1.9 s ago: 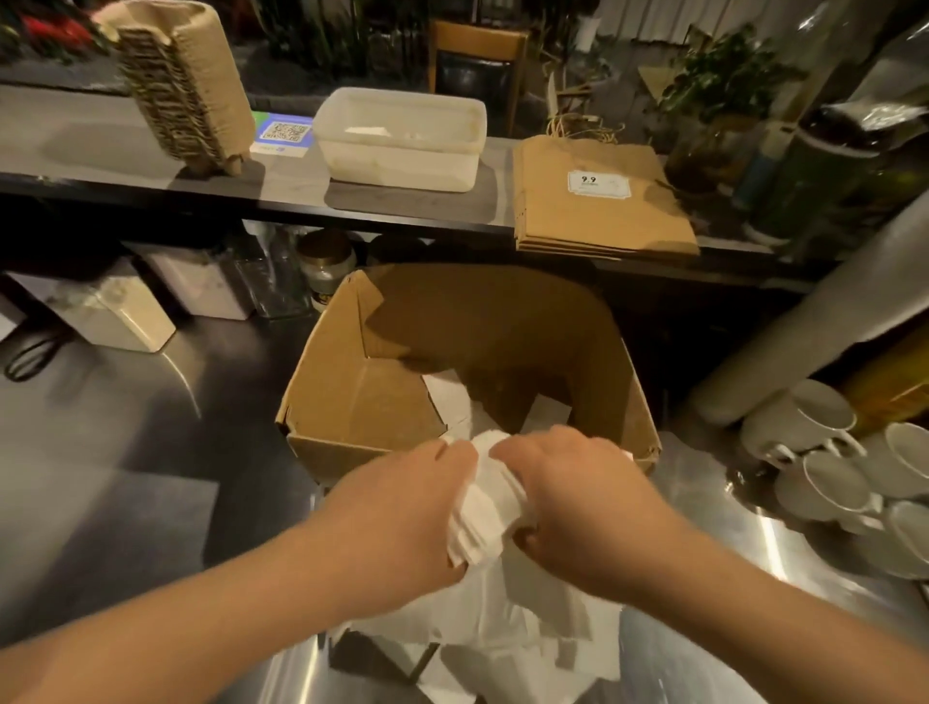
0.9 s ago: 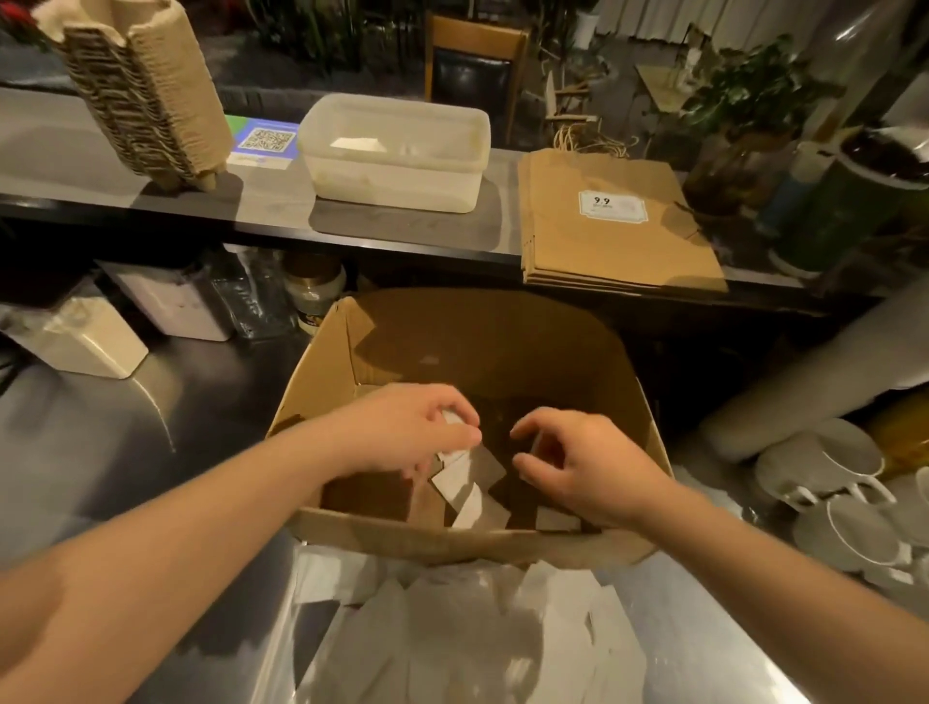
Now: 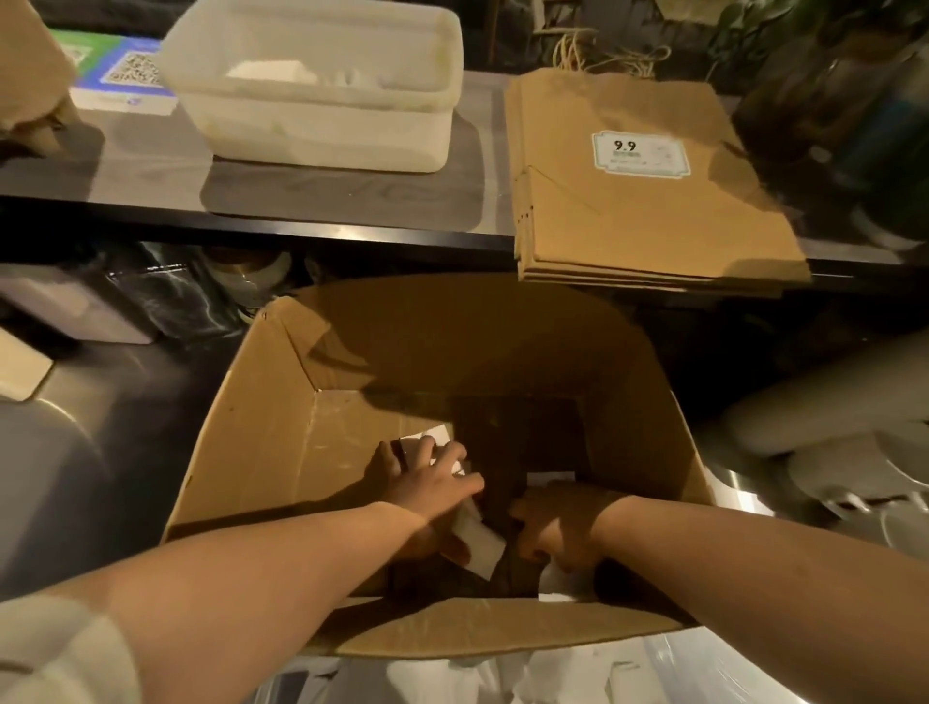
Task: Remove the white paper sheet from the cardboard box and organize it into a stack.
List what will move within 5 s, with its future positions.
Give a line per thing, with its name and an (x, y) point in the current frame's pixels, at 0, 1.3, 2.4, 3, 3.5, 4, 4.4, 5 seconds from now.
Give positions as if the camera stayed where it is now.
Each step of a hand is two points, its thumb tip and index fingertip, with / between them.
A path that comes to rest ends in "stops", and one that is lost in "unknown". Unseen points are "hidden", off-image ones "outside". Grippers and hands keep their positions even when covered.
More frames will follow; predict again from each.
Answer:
small bunch of white paper sheets: (457, 508) (460, 523) outside hidden hidden hidden hidden hidden
white paper sheet: (552, 486) outside hidden hidden hidden hidden hidden hidden
left hand: (450, 541)/(473, 491) (485, 492)/(470, 476) outside outside outside outside outside outside
right hand: (565, 555)/(535, 542) (558, 509)/(563, 550) outside outside outside outside outside outside

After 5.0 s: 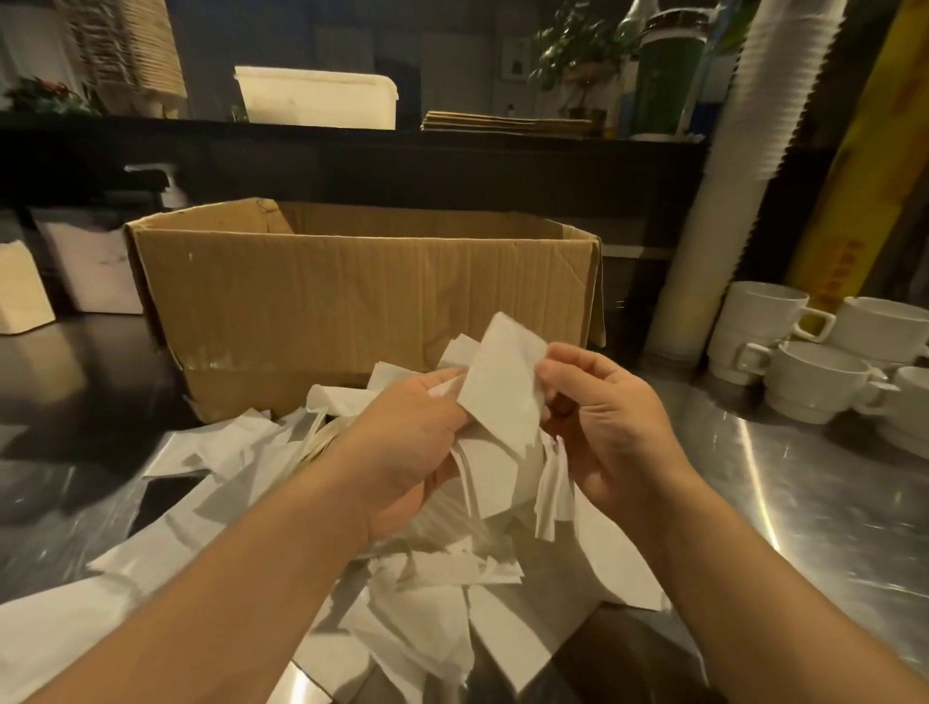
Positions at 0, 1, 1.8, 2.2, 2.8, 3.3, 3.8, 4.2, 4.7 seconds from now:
stack of white paper sheets: (505, 421) (495, 415) (446, 394) (445, 406) (444, 411) stops
white paper sheet: hidden hidden hidden (597, 545) (592, 512) (633, 545) (633, 551) (634, 551) (601, 502)
left hand: (496, 386)/(514, 391) (485, 360)/(516, 375) (427, 337)/(469, 344) (448, 344)/(489, 341) (451, 353)/(494, 350) (453, 353)/(496, 353) stops
right hand: (538, 362)/(535, 349) (520, 357)/(517, 342) (533, 417)/(575, 464) (542, 523)/(557, 500) (571, 465)/(569, 459) (601, 496)/(596, 483) (615, 542)/(588, 493) (609, 533)/(589, 495) (589, 452)/(577, 438)

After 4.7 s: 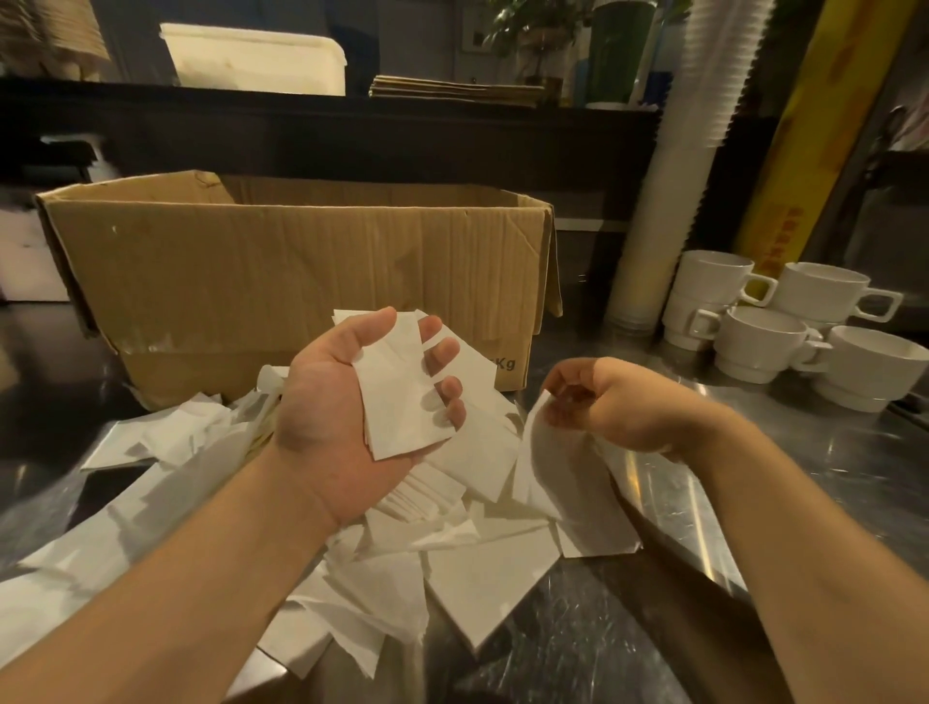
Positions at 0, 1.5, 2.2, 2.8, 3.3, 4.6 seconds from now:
stack of white paper sheets: (399, 385) (459, 455) (459, 453) (457, 422) (421, 387) (424, 389)
white paper sheet: (559, 464) (469, 434) (463, 442) hidden hidden hidden
white paper sheet: (598, 530) (598, 530) (598, 530) (598, 530) (583, 491) (573, 455)
left hand: (401, 321)/(451, 327) (513, 440)/(530, 416) (515, 424)/(529, 412) (498, 403)/(527, 400) (433, 340)/(491, 344) (441, 349)/(492, 353)
right hand: (547, 417)/(535, 405) (473, 374)/(456, 336) (480, 381)/(466, 361) (516, 323)/(508, 301) (551, 469)/(546, 439) (547, 424)/(532, 387)

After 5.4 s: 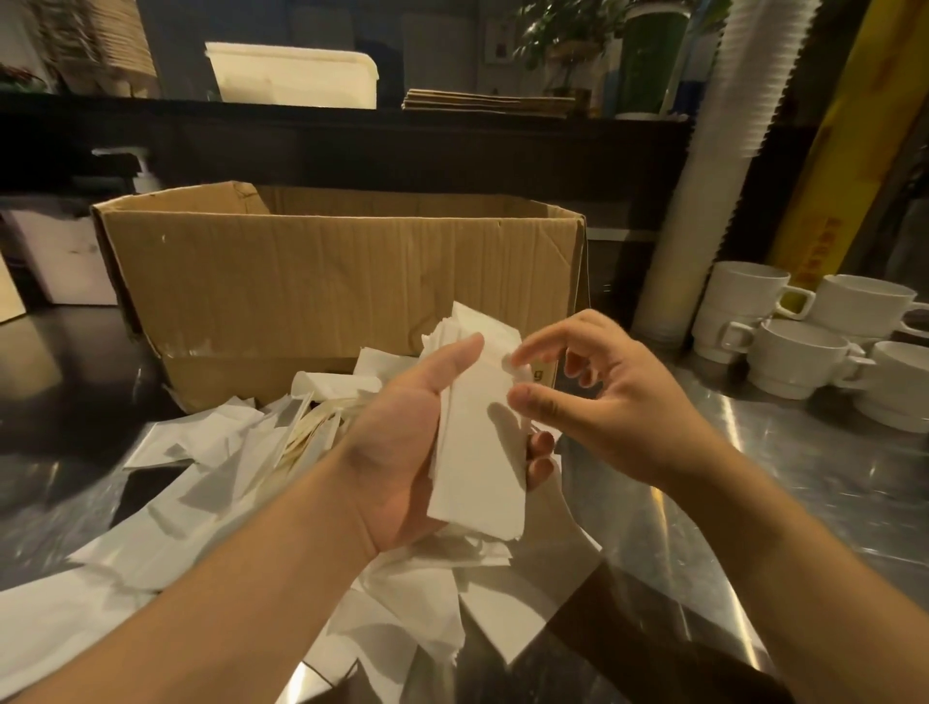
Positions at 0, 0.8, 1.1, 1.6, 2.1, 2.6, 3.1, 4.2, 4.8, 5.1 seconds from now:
stack of white paper sheets: (472, 428) (477, 467) (462, 426) (485, 431) (487, 437) (426, 378) (426, 374) (429, 385) (435, 386) (435, 388)
white paper sheet: (483, 428) (518, 383) (520, 443) (591, 463) (497, 432) hidden hidden hidden hidden hidden
white paper sheet: hidden hidden hidden hidden hidden (502, 440) (535, 405) hidden hidden hidden
left hand: (491, 340)/(553, 379) (494, 341)/(564, 388) (481, 342)/(558, 369) (486, 343)/(560, 403) (528, 370)/(566, 394) (439, 329)/(484, 339) (437, 330)/(485, 338) (443, 337)/(490, 348) (450, 340)/(494, 350) (450, 341)/(494, 351)
right hand: (515, 398)/(511, 363) (551, 343)/(544, 318) (542, 371)/(543, 370) (588, 377)/(570, 375) (530, 357)/(524, 351) (504, 416)/(512, 423) (534, 401)/(534, 401) (520, 395)/(529, 363) (498, 440)/(492, 393) (505, 417)/(498, 402)

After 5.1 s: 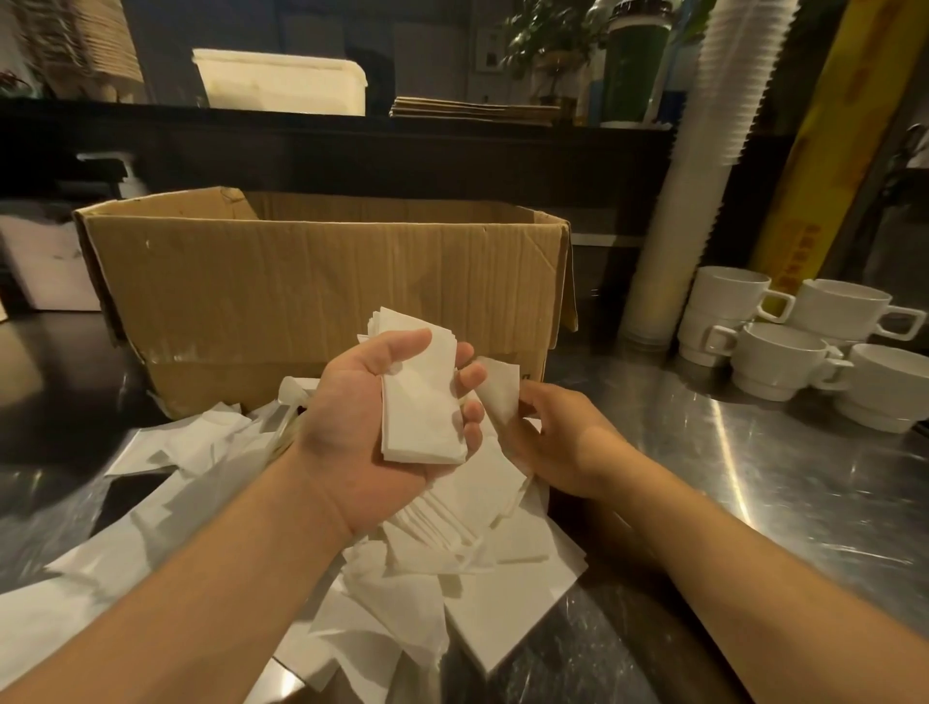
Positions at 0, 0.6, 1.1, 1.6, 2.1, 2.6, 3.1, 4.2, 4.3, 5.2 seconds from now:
stack of white paper sheets: (421, 392) (422, 390) (452, 419) (454, 413) (464, 431) (396, 364) stops
white paper sheet: (501, 399) (544, 376) (500, 353) (540, 382) (475, 419) hidden hidden hidden hidden hidden
left hand: (435, 345)/(479, 355) (438, 346)/(480, 351) (438, 313)/(527, 349) (458, 331)/(532, 379) (489, 347)/(544, 379) (393, 300)/(457, 317) (373, 294)/(435, 307) (381, 297)/(439, 314) (381, 299)/(439, 315) (391, 306)/(451, 318)
right hand: (492, 420)/(486, 406) (544, 360)/(540, 334) (488, 378)/(483, 361) (566, 333)/(527, 318) (491, 368)/(489, 380) (468, 414)/(470, 400) (417, 498)/(435, 405) (405, 513)/(431, 392) (415, 499)/(433, 399) (462, 437)/(442, 399)

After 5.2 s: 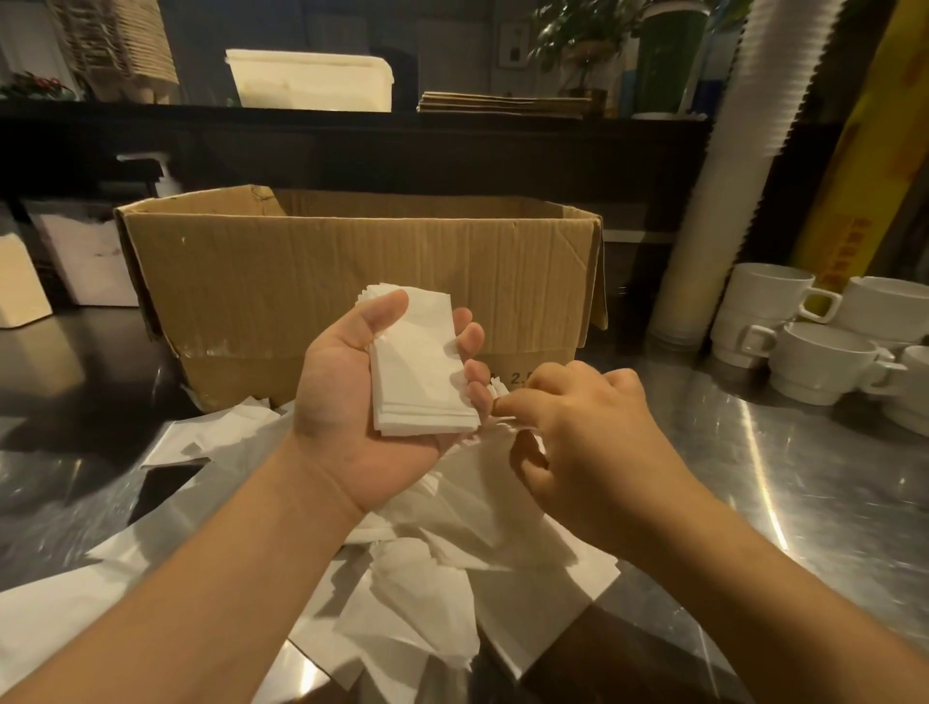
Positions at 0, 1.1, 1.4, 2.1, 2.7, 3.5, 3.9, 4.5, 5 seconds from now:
stack of white paper sheets: (420, 363) (425, 366) (455, 393) (482, 409) (475, 409) (486, 424) (475, 423) (499, 438) (495, 435)
few folded white paper sheets: (505, 414) (585, 391) (540, 414) (519, 428) (525, 439) (539, 420) (527, 427) (516, 419) (513, 423)
left hand: (421, 302)/(481, 315) (429, 313)/(475, 322) (478, 342)/(541, 359) (512, 365)/(565, 366) (492, 351)/(543, 377) (488, 340)/(563, 353) (497, 345)/(577, 366) (507, 328)/(597, 401) (511, 325)/(603, 377)
right hand: (490, 437)/(470, 397) (583, 328)/(572, 350) (539, 364)/(529, 363) (531, 367)/(520, 351) (516, 383)/(512, 364) (565, 344)/(540, 339) (571, 370)/(546, 365) (551, 363)/(538, 333) (548, 366)/(537, 353)

